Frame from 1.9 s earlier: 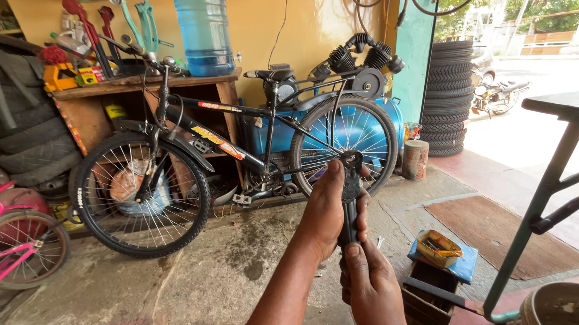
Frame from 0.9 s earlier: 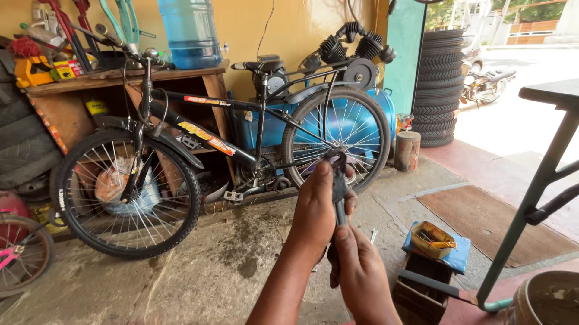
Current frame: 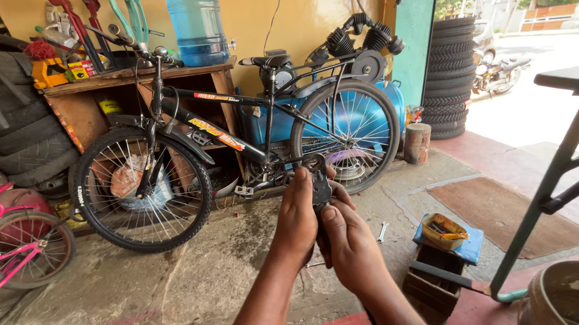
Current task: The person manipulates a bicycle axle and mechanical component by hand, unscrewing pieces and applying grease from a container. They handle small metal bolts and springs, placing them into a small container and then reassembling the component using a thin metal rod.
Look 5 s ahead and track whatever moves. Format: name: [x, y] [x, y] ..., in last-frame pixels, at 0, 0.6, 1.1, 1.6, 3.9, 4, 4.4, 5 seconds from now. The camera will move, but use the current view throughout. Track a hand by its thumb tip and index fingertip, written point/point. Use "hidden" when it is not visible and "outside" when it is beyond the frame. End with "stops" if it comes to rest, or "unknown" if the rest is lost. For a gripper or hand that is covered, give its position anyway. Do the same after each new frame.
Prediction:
black bicycle kickstand with rod: [321, 200] [323, 202] [326, 227] [251, 195] [213, 136] [214, 151] [278, 218] [310, 234]
left hand: [300, 168]/[333, 173] [306, 165]/[339, 161] [298, 158]/[329, 154] [193, 146]/[230, 135] [153, 7]/[204, 25] [145, 22]/[200, 34] [266, 166]/[280, 166] [305, 200]/[312, 197]
right hand: [334, 207]/[317, 215] [338, 205]/[318, 211] [343, 257]/[325, 273] [349, 319]/[339, 291] unknown

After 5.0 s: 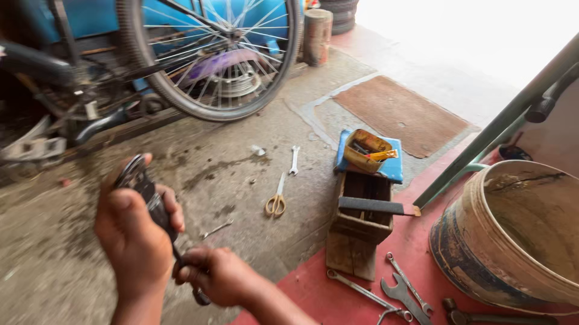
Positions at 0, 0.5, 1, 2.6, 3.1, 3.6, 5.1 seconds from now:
black bicycle kickstand with rod: [168, 237] [190, 199] [78, 76] hidden hidden hidden hidden
left hand: [119, 186]/[149, 162] [169, 176]/[181, 181] [46, 54]/[85, 74] unknown
right hand: [180, 274]/[181, 277] [206, 239]/[202, 228] outside unknown

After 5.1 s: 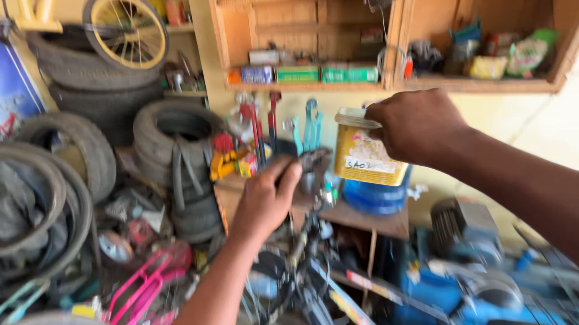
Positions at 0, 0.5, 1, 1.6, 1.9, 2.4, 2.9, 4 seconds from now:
black bicycle kickstand with rod: [294, 172] outside outside outside outside outside outside outside
yellow plastic tub of bolts: [369, 150] outside outside outside outside outside outside outside
left hand: [298, 166]/[296, 163] outside outside outside outside outside outside outside
right hand: [374, 137]/[371, 120] outside outside outside outside outside outside outside

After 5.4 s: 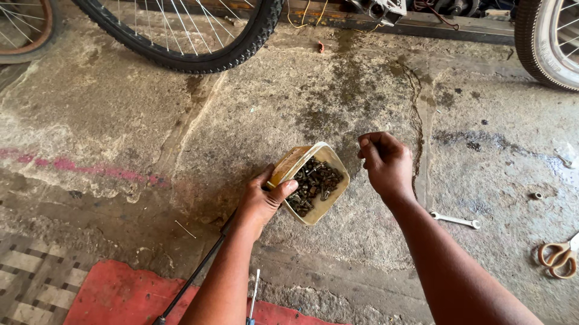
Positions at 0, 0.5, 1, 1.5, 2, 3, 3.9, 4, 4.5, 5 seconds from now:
yellow plastic tub of bolts: [310, 182] [309, 182] [304, 181] [301, 183] [300, 181] [234, 136] [187, 140] stops
small metal bolt: hidden hidden hidden hidden hidden hidden [173, 142] [180, 142] [184, 144] hidden
left hand: [298, 184]/[285, 170] [295, 181]/[279, 163] [296, 181]/[280, 163] [295, 182]/[280, 165] [291, 181]/[281, 168] [205, 149]/[216, 154] [152, 128]/[190, 148] [153, 127]/[192, 146] [166, 125]/[200, 145] [229, 163]/[238, 176]
right hand: [365, 141]/[360, 141] [365, 140]/[361, 140] [319, 172]/[321, 160] [317, 171]/[318, 160] [310, 172]/[312, 160] [328, 142]/[325, 135] [176, 158]/[183, 138] [177, 137]/[194, 144] [184, 135]/[195, 129] [267, 168]/[270, 171]

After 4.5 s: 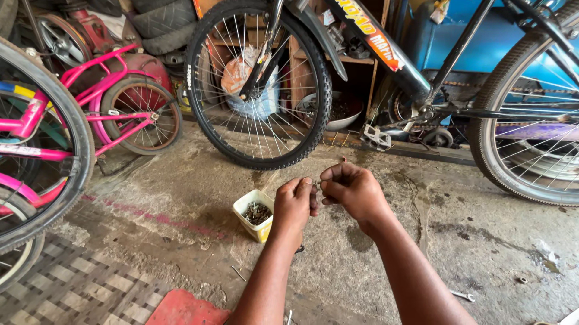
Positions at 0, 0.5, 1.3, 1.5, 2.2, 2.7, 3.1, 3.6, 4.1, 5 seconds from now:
black bicycle kickstand with rod: [298, 250] [298, 250] [274, 267] [280, 261] [293, 162] [325, 66] hidden hidden hidden hidden
left hand: [310, 179]/[317, 188] [307, 209]/[308, 219] [298, 250]/[291, 242] [302, 233]/[296, 230] [281, 139]/[289, 140] outside unknown
right hand: [323, 180]/[323, 180] [327, 213]/[326, 217] [360, 253]/[357, 253] [363, 237]/[358, 232] [299, 206]/[296, 215] [344, 178]/[327, 190] unknown

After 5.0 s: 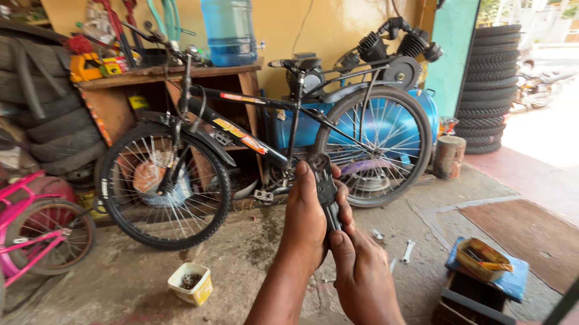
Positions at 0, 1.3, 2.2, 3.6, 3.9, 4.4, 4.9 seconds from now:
black bicycle kickstand with rod: [333, 219] [370, 241] [334, 252] [328, 257] [318, 254] [292, 249] [268, 265]
left hand: [304, 161]/[340, 172] [362, 157]/[389, 196] [313, 171]/[343, 206] [318, 182]/[340, 216] [303, 178]/[328, 203] [269, 169]/[299, 180] [241, 195]/[275, 204]
right hand: [342, 228]/[339, 216] [350, 120]/[346, 135] [323, 150]/[308, 169] [331, 158]/[325, 164] [332, 159]/[320, 165] [299, 257]/[291, 252] [333, 192]/[326, 199]

